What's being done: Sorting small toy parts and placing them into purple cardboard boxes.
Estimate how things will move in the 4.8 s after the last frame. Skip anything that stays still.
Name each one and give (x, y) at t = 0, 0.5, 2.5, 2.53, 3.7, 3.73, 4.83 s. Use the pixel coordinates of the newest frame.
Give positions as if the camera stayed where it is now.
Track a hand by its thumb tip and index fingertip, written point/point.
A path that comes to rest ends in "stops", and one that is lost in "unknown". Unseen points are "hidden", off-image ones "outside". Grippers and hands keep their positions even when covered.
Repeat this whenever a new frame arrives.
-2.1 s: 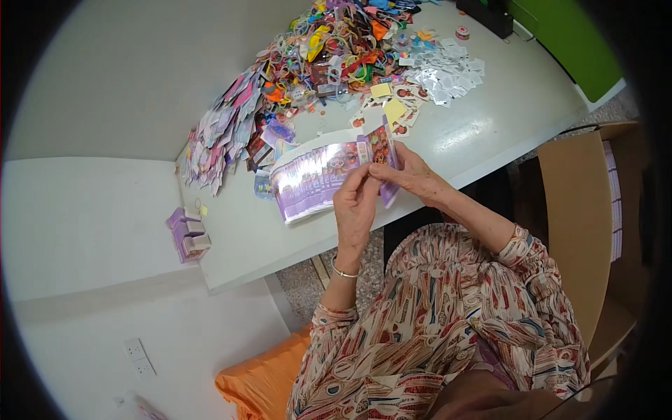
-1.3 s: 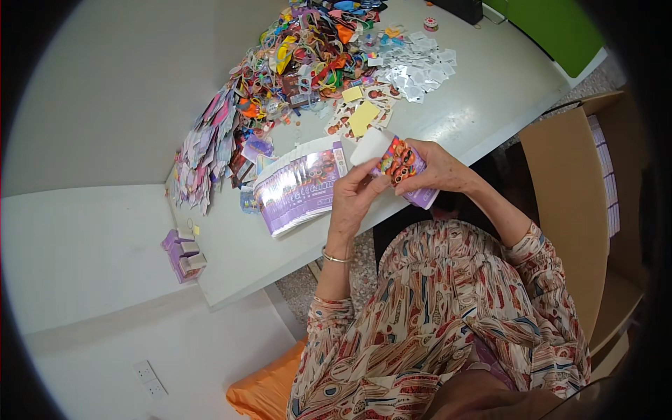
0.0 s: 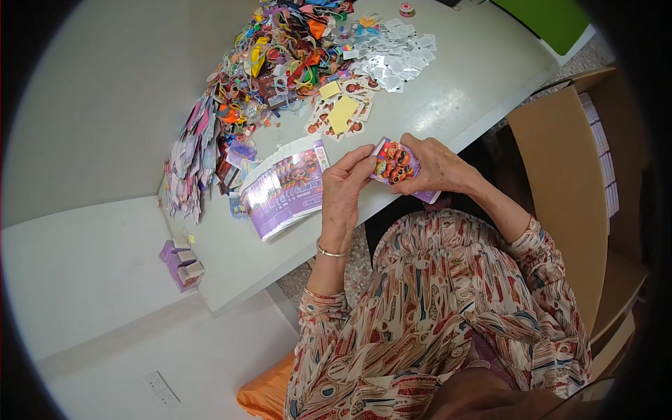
purple cardboard box: (401, 167) (404, 167) (413, 116) (413, 116) (426, 119) stops
yellow-backed sticker: (342, 112) (342, 112) (333, 97) (333, 96) (398, 107) (398, 107) (408, 118)
left hand: (372, 159)/(372, 147) (378, 168)/(379, 150) (330, 98)/(322, 97) (331, 96)/(324, 95) (391, 95)/(390, 94) (391, 95)/(390, 94) (405, 109)/(401, 104)
right hand: (399, 191)/(410, 157) (402, 187)/(415, 158) (421, 141)/(426, 100) (422, 141)/(427, 100) (433, 145)/(442, 110) (434, 144)/(443, 109) (438, 151)/(414, 111)

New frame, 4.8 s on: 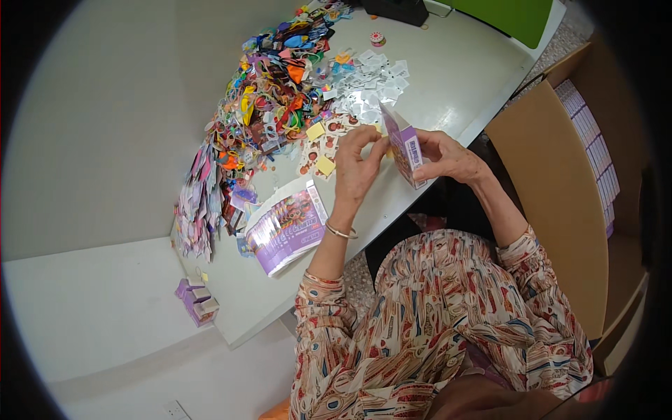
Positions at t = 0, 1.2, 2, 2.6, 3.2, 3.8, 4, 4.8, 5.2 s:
purple cardboard box: (405, 150) (457, 123) (454, 121) (450, 120) (415, 138) (399, 136) (404, 142) (392, 148) (388, 154)
yellow-backed sticker: (386, 150) (378, 132) stops
small silver packet: hidden hidden (383, 79) (377, 75) (391, 118) hidden hidden hidden hidden
purple card: (244, 195) (244, 195) (244, 195) (244, 195) (244, 195) (244, 195) (244, 195) (245, 193) (229, 187)
left hand: (384, 141)/(380, 137) (394, 98)/(382, 89) (395, 81)/(387, 80) (382, 77)/(378, 71) (391, 134)/(397, 126) (301, 103)/(291, 99) (287, 107)/(281, 107) (254, 189)/(239, 184) (217, 184)/(216, 184)
right hand: (414, 179)/(391, 142) (460, 149)/(473, 107) (461, 148)/(471, 110) (458, 149)/(469, 109) (427, 163)/(429, 119) (400, 166)/(408, 120) (404, 169)/(412, 124) (400, 171)/(401, 127) (399, 174)/(398, 130)

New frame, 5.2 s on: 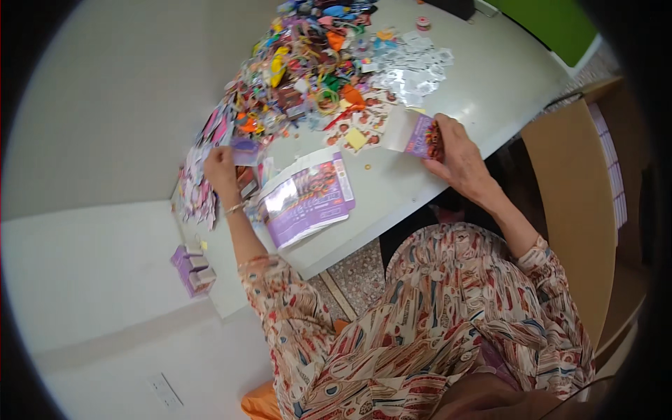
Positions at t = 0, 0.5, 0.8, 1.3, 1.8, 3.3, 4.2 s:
purple cardboard box: (424, 138) (429, 137) (426, 138) (420, 139) (426, 140) (418, 153) (418, 149)
purple card: (245, 151) (399, 123) (393, 131) (395, 132) (393, 128) hidden hidden
light blue bracelet: hidden hidden hidden hidden (315, 106) (312, 115) (373, 136)
left hand: (230, 147)/(229, 148) (370, 139)/(365, 136) (362, 147)/(361, 143) (370, 137)/(367, 135) (362, 126)/(361, 128) (320, 118)/(308, 120) (348, 130)/(354, 124)
right hand: (431, 160)/(438, 115) (432, 161)/(441, 117) (432, 161)/(439, 113) (435, 162)/(428, 119) (435, 165)/(434, 115) (431, 173)/(417, 125) (430, 177)/(432, 125)

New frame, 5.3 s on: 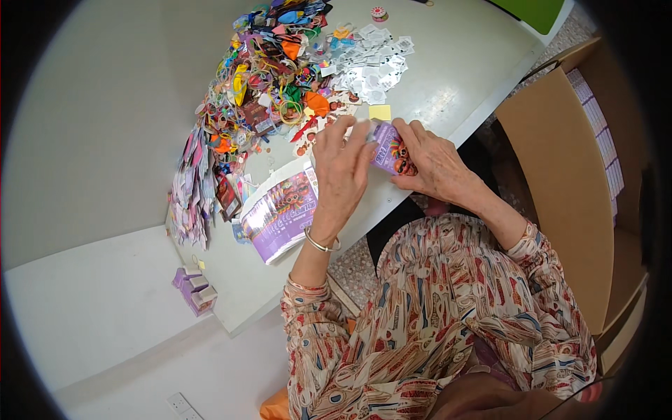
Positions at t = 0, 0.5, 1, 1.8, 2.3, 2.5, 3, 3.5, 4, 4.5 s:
purple cardboard box: (392, 150) (393, 141) (404, 162) (407, 168) (396, 155) (398, 157) (401, 159) (401, 165) (397, 157) (404, 159)
left hand: (365, 146)/(363, 129) (380, 149)/(370, 133) (381, 156)/(373, 138) (383, 159)/(383, 151) (369, 152)/(364, 142) (375, 160)/(371, 147) (360, 149)/(369, 138) (375, 166)/(368, 145) (388, 164)/(361, 135) (386, 163)/(369, 144)
right hand: (400, 180)/(399, 123) (399, 173)/(397, 106) (398, 160)/(399, 130) (396, 134)/(399, 137) (402, 148)/(393, 138) (402, 142)/(394, 130) (406, 147)/(398, 132) (407, 153)/(399, 133) (403, 160)/(392, 124) (403, 157)/(394, 130)

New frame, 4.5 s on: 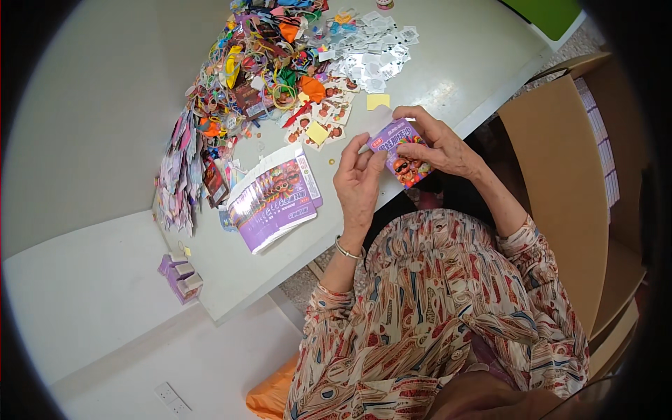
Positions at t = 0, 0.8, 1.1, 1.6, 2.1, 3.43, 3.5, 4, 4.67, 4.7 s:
purple cardboard box: (401, 152) (393, 159) (384, 146) (383, 152) (383, 144) (381, 155) stops
left hand: (383, 155)/(366, 135) (366, 150)/(363, 139) (360, 150)/(358, 134) (377, 163)/(369, 137) (370, 151)/(363, 124) (366, 164)/(359, 149) (365, 162)/(359, 150) (364, 150)/(360, 140) (358, 142)/(358, 139) (359, 142)/(359, 139)
right hand: (401, 151)/(393, 121) (394, 133)/(387, 122) (394, 132)/(382, 116) (407, 150)/(391, 130) (375, 170)/(384, 114) (381, 179)/(376, 116) (382, 179)/(375, 117) (380, 179)/(377, 118) (383, 181)/(375, 126) (383, 181)/(375, 126)

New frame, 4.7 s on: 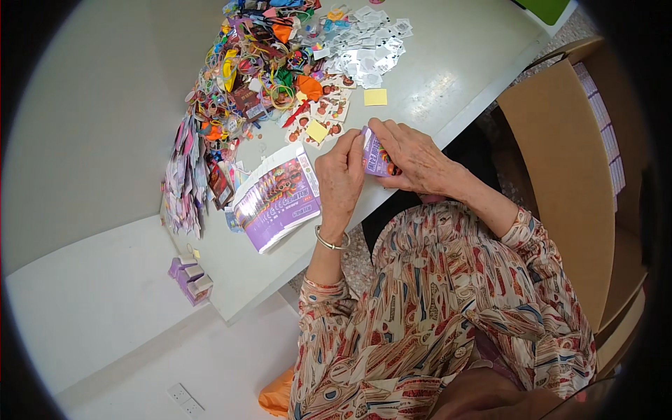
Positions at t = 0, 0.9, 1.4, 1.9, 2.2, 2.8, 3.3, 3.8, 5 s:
purple cardboard box: (378, 152) (379, 154) (375, 153) (377, 153) (377, 153) (436, 79) (449, 71) stops
purple cardboard box: (290, 185) (290, 185) (290, 185) (290, 185) (290, 185) (292, 188) (316, 172) (344, 148) (386, 170)
left hand: (358, 138)/(358, 134) (360, 141)/(360, 138) (351, 158)/(352, 146) (360, 164)/(360, 151) (365, 159)/(361, 146) (318, 175)/(288, 147) (311, 148)/(301, 150) (338, 132)/(335, 130) (374, 182)/(357, 126)
right hand: (385, 175)/(373, 121) (385, 177)/(372, 121) (383, 177)/(367, 122) (385, 176)/(365, 121) (385, 175)/(366, 126) (436, 99)/(439, 42) (349, 197)/(353, 132) (348, 173)/(362, 108) (393, 192)/(379, 160)

